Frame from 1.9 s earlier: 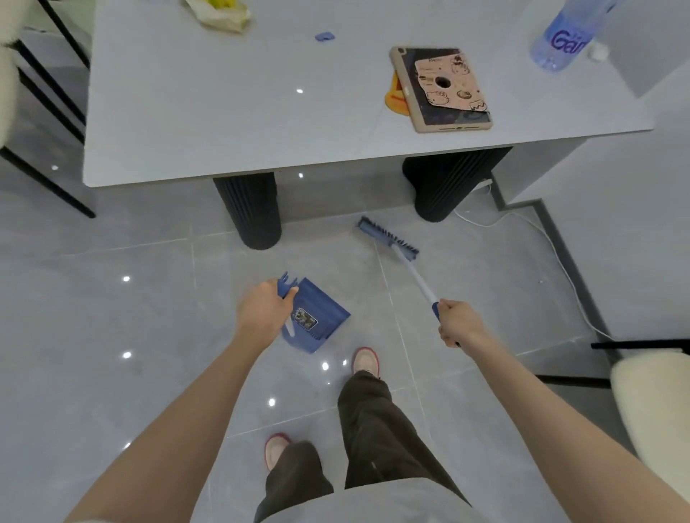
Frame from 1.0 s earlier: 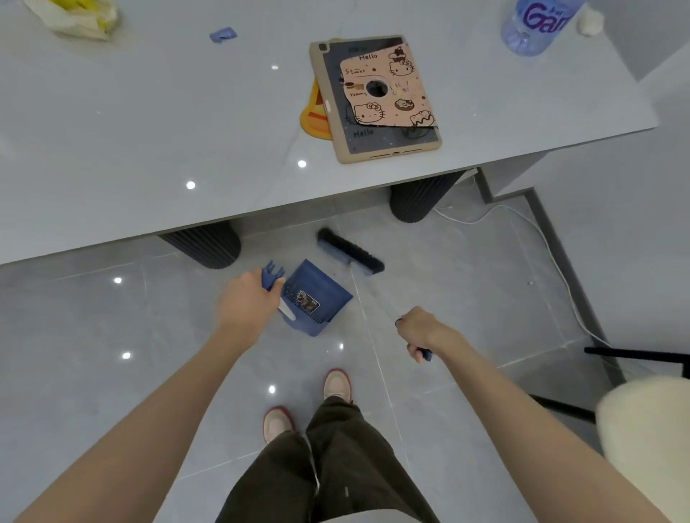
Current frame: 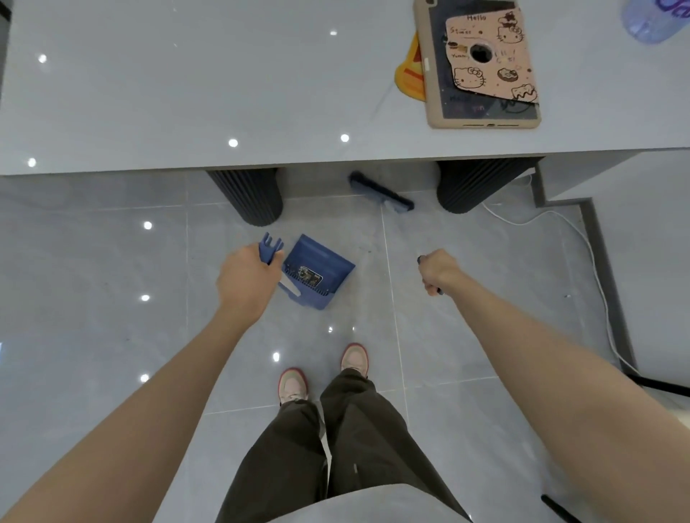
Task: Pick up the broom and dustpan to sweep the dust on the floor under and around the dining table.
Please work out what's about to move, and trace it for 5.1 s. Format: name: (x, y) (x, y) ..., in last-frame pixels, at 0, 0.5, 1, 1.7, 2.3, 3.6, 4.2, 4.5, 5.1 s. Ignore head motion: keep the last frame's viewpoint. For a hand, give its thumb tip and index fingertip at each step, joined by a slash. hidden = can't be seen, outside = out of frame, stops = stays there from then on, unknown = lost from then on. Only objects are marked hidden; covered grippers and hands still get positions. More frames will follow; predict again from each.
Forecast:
blue broom with white handle: (397, 219) (360, 300) (371, 309) (411, 328) (599, 299) (614, 337) (643, 336) (618, 356) (656, 365)
blue long-handled dustpan: (313, 273) (302, 293) (282, 351) (340, 349) (471, 297) (557, 294) (554, 314) (555, 319) (578, 336)
left hand: (276, 249)/(269, 267) (275, 256)/(268, 276) (248, 322)/(234, 347) (328, 311)/(314, 318) (445, 260)/(431, 276) (556, 250)/(528, 257) (544, 268)/(516, 270) (542, 276)/(516, 283) (562, 301)/(544, 309)
right hand: (426, 262)/(422, 272) (418, 344)/(420, 349) (405, 366)/(400, 378) (477, 403)/(468, 405) (611, 367)/(617, 368) (651, 391)/(672, 399) (640, 416)/(664, 409) outside (661, 422)/(676, 433)

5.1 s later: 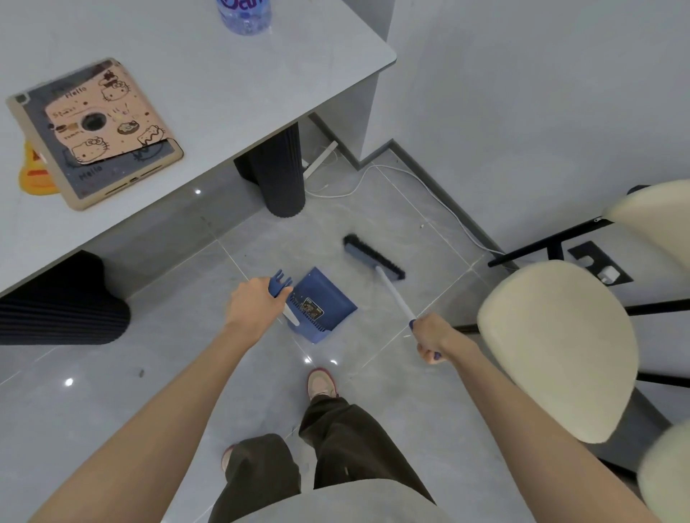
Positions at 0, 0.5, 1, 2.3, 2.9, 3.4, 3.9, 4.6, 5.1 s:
blue broom with white handle: (390, 287) (368, 301) (344, 330) (315, 366) (394, 427) (363, 499) outside outside outside
blue long-handled dustpan: (316, 305) (295, 307) (289, 327) (262, 376) (254, 423) (238, 521) outside outside outside
left hand: (285, 285)/(273, 302) (264, 293)/(250, 313) (248, 297)/(235, 315) (229, 353)/(221, 374) (232, 438)/(216, 431) outside outside outside outside
right hand: (419, 328)/(420, 335) (429, 327)/(425, 336) (397, 374)/(401, 379) (393, 400)/(384, 404) (427, 485)/(421, 514) outside outside outside outside

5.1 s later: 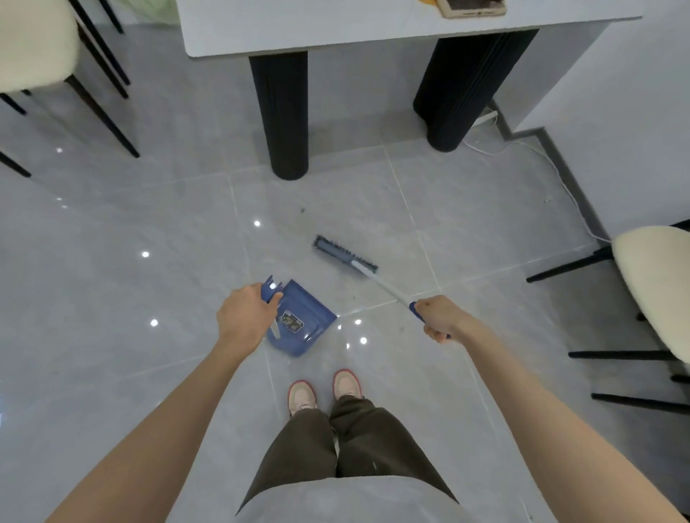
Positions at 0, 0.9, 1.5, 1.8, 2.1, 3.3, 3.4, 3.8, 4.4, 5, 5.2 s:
blue broom with white handle: (374, 277) (329, 255) (293, 326) (303, 296) (305, 338) (180, 212) (173, 209) (131, 198) (154, 118) (102, 126) (144, 111)
blue long-handled dustpan: (296, 318) (265, 325) (268, 341) (262, 353) (263, 357) (110, 293) (111, 277) (102, 230) (67, 172) (57, 144) (78, 146)
left hand: (277, 291)/(266, 306) (235, 310)/(228, 327) (232, 318)/(223, 340) (225, 337)/(218, 357) (224, 332)/(217, 351) (66, 299)/(60, 324) (60, 286)/(56, 310) (46, 236)/(46, 260) (24, 166)/(15, 184) (28, 131)/(13, 146) (51, 127)/(44, 145)
right hand: (423, 310)/(422, 319) (369, 283)/(371, 293) (368, 334)/(371, 346) (366, 322)/(364, 340) (371, 359)/(380, 367) (225, 227)/(229, 237) (223, 224)/(229, 237) (189, 171)/(189, 175) (199, 137)/(197, 140) (160, 134)/(155, 140) (190, 138)/(186, 147)

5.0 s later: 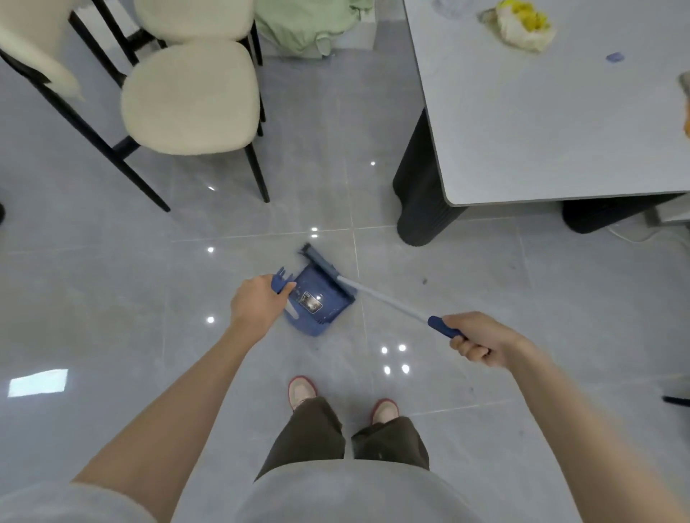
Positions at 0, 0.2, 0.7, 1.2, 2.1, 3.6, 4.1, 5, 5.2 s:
blue broom with white handle: (372, 293) (412, 276) (424, 328) (370, 312) (341, 60) outside outside outside outside
blue long-handled dustpan: (315, 299) (333, 300) (356, 317) (312, 307) (302, 104) outside outside outside outside
left hand: (289, 282)/(277, 300) (311, 278)/(299, 295) (338, 296)/(323, 307) (285, 279)/(273, 302) (263, 78)/(256, 102) outside outside outside outside
right hand: (445, 322)/(442, 331) (471, 325)/(472, 341) (450, 379)/(450, 386) (421, 353)/(416, 361) (360, 101)/(356, 97) outside outside outside outside

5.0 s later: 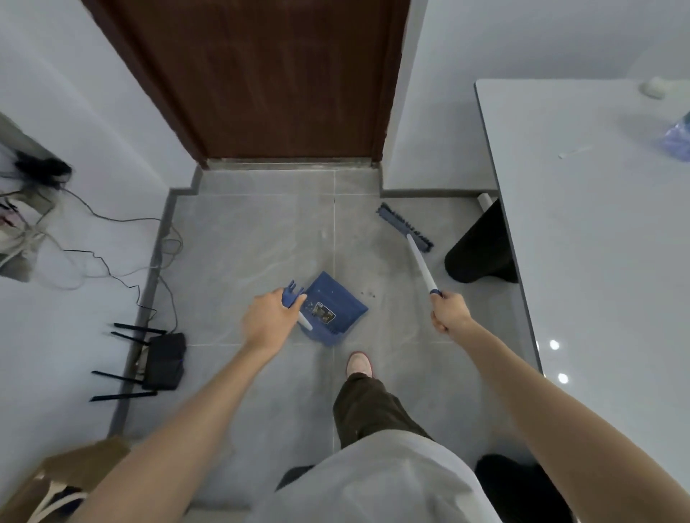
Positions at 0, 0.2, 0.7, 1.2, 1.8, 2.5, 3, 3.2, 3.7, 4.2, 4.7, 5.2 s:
blue broom with white handle: (417, 254) (422, 214) (410, 236) (362, 275) (447, 278) (456, 292) (488, 319) (498, 315) (420, 333) (406, 320) (407, 335) (380, 355)
blue long-handled dustpan: (328, 310) (335, 267) (328, 253) (321, 268) (352, 270) (380, 277) (389, 284) (390, 286) (377, 296) (341, 312) (341, 343) (322, 379)
left hand: (302, 294)/(289, 308) (310, 255)/(298, 266) (303, 233)/(289, 245) (305, 243)/(290, 256) (335, 255)/(321, 268) (377, 253)/(360, 259) (387, 262)/(368, 267) (387, 267)/(368, 271) (379, 266)/(363, 271) (345, 280)/(327, 289) (323, 315)/(308, 323) (293, 375)/(281, 375)
right hand: (435, 295)/(430, 303) (434, 250)/(434, 258) (425, 282)/(423, 288) (428, 311)/(420, 306) (464, 328)/(456, 336) (452, 355)/(460, 349) (459, 367)/(458, 367) (485, 352)/(481, 357) (431, 386)/(424, 399) (437, 370)/(427, 382) (444, 396)/(439, 402) (431, 388)/(434, 402)

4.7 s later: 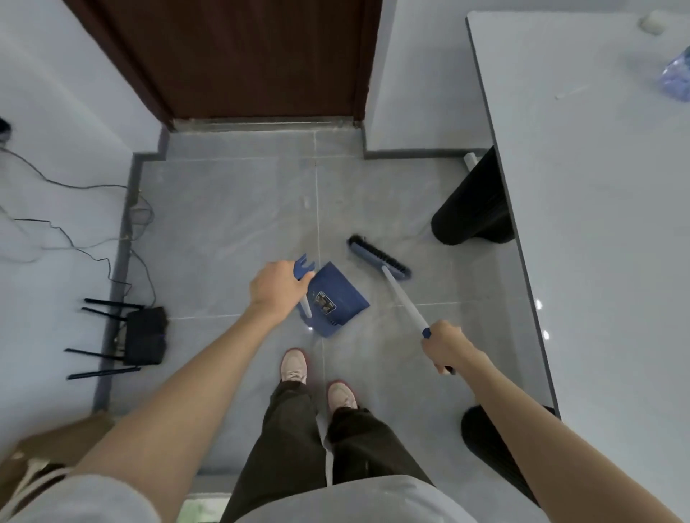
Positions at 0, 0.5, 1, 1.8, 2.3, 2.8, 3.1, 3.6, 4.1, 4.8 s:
blue broom with white handle: (398, 289) (371, 309) (353, 397) outside outside outside outside outside outside outside
blue long-handled dustpan: (330, 299) (311, 336) (251, 454) outside outside outside outside outside outside outside
left hand: (309, 271)/(294, 280) (279, 333)/(267, 334) (219, 464)/(211, 478) outside outside outside outside outside outside outside
right hand: (437, 347)/(432, 353) (425, 339)/(428, 353) (407, 437)/(413, 445) outside outside outside outside outside outside outside

